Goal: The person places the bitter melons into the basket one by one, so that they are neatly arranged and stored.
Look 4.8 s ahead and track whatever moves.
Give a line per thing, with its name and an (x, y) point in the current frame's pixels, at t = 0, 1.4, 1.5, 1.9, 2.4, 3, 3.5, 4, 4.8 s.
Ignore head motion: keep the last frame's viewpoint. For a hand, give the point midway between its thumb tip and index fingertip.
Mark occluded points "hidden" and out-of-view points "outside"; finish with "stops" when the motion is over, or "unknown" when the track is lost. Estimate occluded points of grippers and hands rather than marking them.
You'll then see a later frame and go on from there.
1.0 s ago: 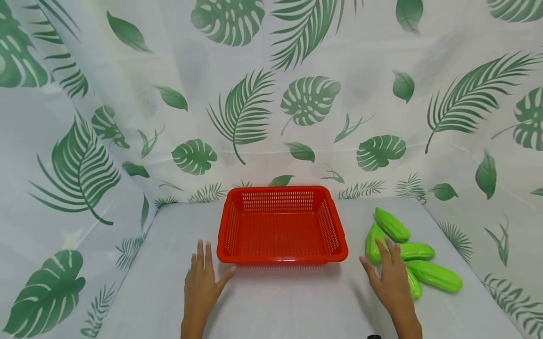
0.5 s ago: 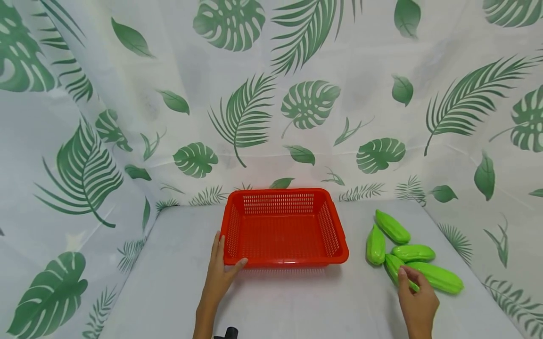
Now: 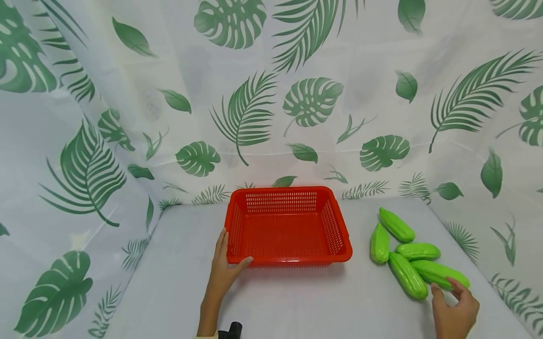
green bitter melon: (408, 276) (407, 271) (407, 271) (410, 267) (388, 249) (369, 233) (347, 223) (328, 216) (291, 223)
right hand: (450, 279) (421, 275) (422, 275) (426, 272) (392, 252) (377, 233) (356, 225) (337, 218) (298, 217)

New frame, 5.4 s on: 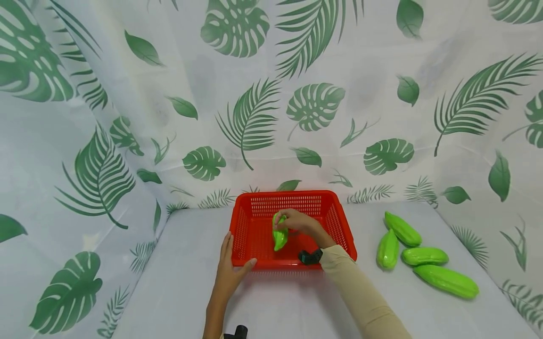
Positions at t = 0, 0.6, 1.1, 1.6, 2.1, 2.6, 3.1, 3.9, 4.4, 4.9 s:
green bitter melon: (280, 233) (268, 233) (257, 233) (257, 232) (252, 229) stops
right hand: (284, 226) (277, 225) (273, 232) (268, 235) (265, 229) (264, 227) (263, 229) (272, 225) (272, 223) (307, 216)

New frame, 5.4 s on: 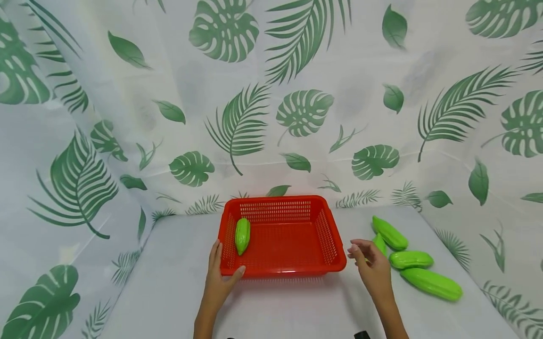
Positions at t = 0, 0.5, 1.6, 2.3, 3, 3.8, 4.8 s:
green bitter melon: (433, 283) (433, 283) (431, 284) (432, 286) (430, 286) (415, 272) (400, 258)
right hand: (360, 243) (399, 265) (453, 286) (453, 290) (452, 288) (440, 275) (420, 247)

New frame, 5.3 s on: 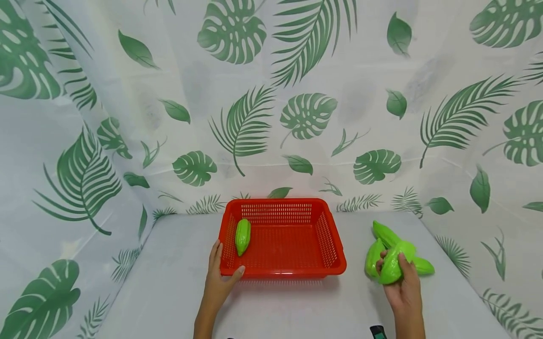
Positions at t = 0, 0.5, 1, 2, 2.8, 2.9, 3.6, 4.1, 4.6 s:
green bitter melon: (396, 262) (384, 239) (366, 229) (302, 213) (265, 226) (263, 230) (260, 235) stops
right hand: (408, 248) (391, 230) (374, 221) (311, 211) (273, 227) (271, 230) (267, 234) stops

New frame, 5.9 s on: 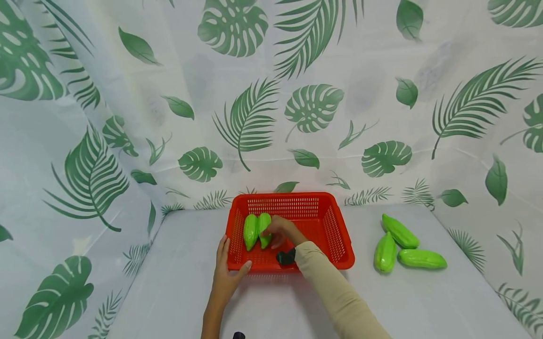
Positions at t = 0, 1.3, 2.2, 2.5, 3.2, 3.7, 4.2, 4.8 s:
right hand: (273, 233) (274, 233) (282, 231) (287, 225) (330, 209) (406, 222) (445, 248) (438, 253)

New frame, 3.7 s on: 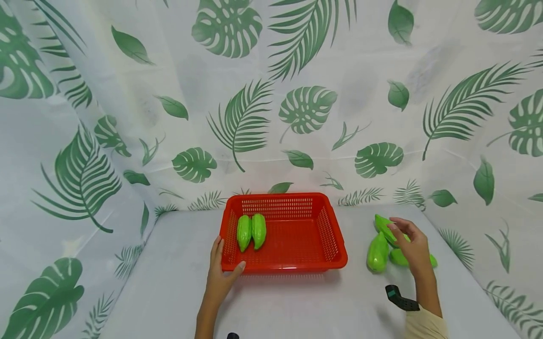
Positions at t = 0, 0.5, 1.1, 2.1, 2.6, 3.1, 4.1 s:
green bitter melon: (411, 258) (411, 258) (411, 258) (411, 258) (411, 259) (411, 261) (422, 259)
right hand: (397, 222) (435, 247) (429, 252) (421, 253) (419, 255) (420, 257) (434, 259)

